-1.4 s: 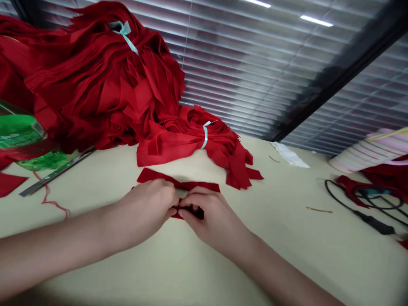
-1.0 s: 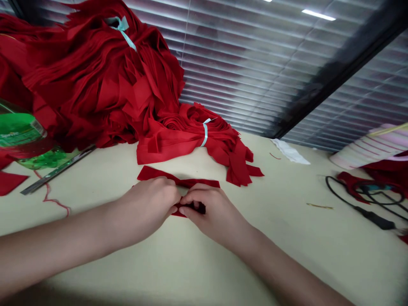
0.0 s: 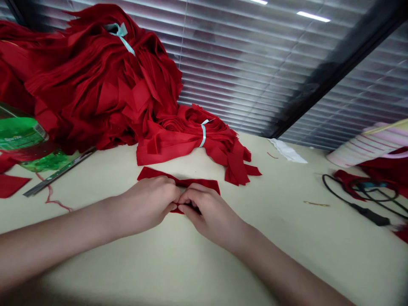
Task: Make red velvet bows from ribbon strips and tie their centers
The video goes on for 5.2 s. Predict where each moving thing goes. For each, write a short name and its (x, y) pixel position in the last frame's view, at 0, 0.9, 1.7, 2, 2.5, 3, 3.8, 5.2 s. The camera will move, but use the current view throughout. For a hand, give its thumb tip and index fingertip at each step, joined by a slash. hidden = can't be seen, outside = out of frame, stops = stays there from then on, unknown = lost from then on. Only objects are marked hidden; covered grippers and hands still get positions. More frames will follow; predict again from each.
right hand: (184, 204)/(180, 210) (183, 204)/(181, 208) (184, 204)/(181, 209) (184, 204)/(181, 208) (182, 204)/(181, 209) (185, 206)/(184, 212) (191, 206)/(189, 209) (228, 204)/(236, 216)

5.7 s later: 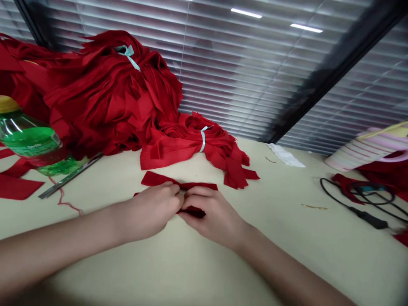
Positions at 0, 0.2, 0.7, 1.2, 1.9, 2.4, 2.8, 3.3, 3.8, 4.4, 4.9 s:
left hand: (168, 206)/(173, 215) (168, 205)/(173, 213) (173, 203)/(175, 213) (178, 203)/(180, 211) (171, 204)/(181, 210) (175, 204)/(183, 210) (179, 204)/(179, 206) (177, 204)/(179, 207) (170, 203)/(177, 205) (168, 201)/(173, 210) (172, 204)/(176, 213)
right hand: (180, 212)/(177, 213) (183, 211)/(180, 215) (183, 212)/(179, 217) (191, 207)/(181, 185) (192, 208)/(185, 188) (191, 208)/(186, 188) (192, 208)/(186, 189) (192, 208)/(186, 191) (192, 207)/(186, 192) (185, 208)/(183, 214) (185, 206)/(184, 212)

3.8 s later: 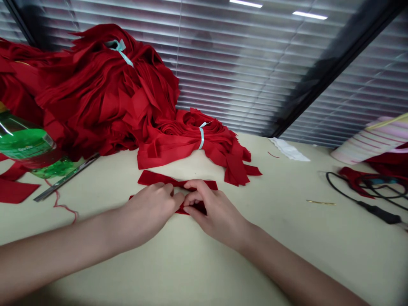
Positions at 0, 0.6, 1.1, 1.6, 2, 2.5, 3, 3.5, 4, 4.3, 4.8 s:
red velvet ribbon bow piece: (180, 210) (177, 209) (176, 209) (173, 206) (176, 207) (178, 209) (183, 215) (184, 225) stops
left hand: (168, 203)/(175, 204) (165, 201)/(172, 210) (170, 204)/(175, 213) unknown
right hand: (191, 206)/(184, 191) (183, 207)/(181, 214) (183, 206)/(182, 212) (183, 207)/(183, 211) (183, 206)/(182, 210) (182, 207)/(182, 212) (191, 209)/(185, 216) (190, 213)/(191, 221) (187, 223)/(190, 208) (188, 222)/(191, 211) (189, 221)/(193, 213)

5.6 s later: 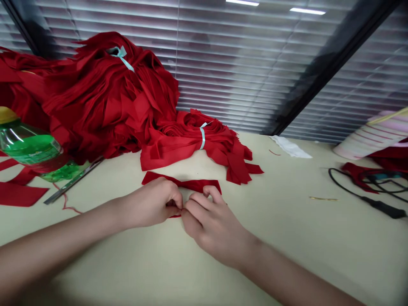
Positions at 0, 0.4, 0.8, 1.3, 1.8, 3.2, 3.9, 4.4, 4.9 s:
red velvet ribbon bow piece: (179, 214) (180, 215) (183, 214) (184, 212) (181, 211) (188, 209) (187, 210) (110, 282) outside
slim utility knife: (75, 180) (75, 180) (75, 180) (75, 180) (75, 180) (75, 180) (75, 180) (75, 180) (69, 187)
left hand: (181, 210)/(176, 219) (180, 212)/(180, 221) (181, 210)/(177, 220) (181, 207)/(180, 221) (183, 212)/(182, 221) (179, 210)/(186, 213) (181, 211)/(184, 214) (102, 281)/(112, 292) outside
right hand: (192, 213)/(188, 219) (186, 212)/(188, 221) (187, 211)/(187, 219) (189, 214)/(186, 211) (192, 211)/(193, 219) (198, 210)/(205, 218) (199, 211)/(204, 217) (186, 211)/(182, 207) (52, 183)/(67, 184)

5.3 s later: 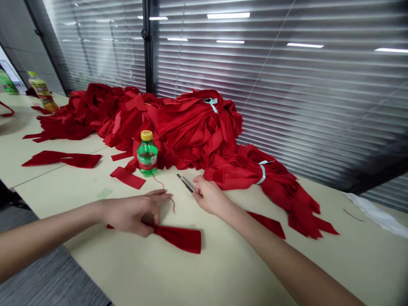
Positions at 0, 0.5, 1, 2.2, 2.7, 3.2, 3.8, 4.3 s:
red velvet ribbon bow piece: (156, 229) hidden hidden outside outside outside (198, 274) (212, 293)
slim utility knife: (191, 189) (168, 221) (144, 263) (148, 252) (137, 282) (224, 238) (233, 234) (237, 236)
red thread: (164, 189) (156, 218) (144, 265) (127, 259) (147, 262) (204, 231) (208, 238) (208, 244)
right hand: (197, 193)/(191, 187) (169, 232)/(163, 220) (148, 264)/(146, 266) (149, 254)/(144, 257) outside/(149, 285) (203, 239)/(198, 246) (217, 243)/(214, 253) (230, 235)/(229, 243)

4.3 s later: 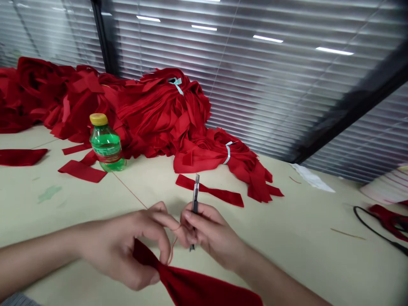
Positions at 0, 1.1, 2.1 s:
red velvet ribbon bow piece: (163, 269) (168, 264) (167, 278)
slim utility knife: (195, 211) (181, 220) (193, 231)
red thread: (167, 224) (156, 209) (153, 211)
left hand: (156, 267)/(162, 271) (168, 267)/(174, 264) (166, 274)/(171, 279)
right hand: (184, 211)/(186, 218) (165, 224)/(166, 235) (193, 233)/(201, 236)

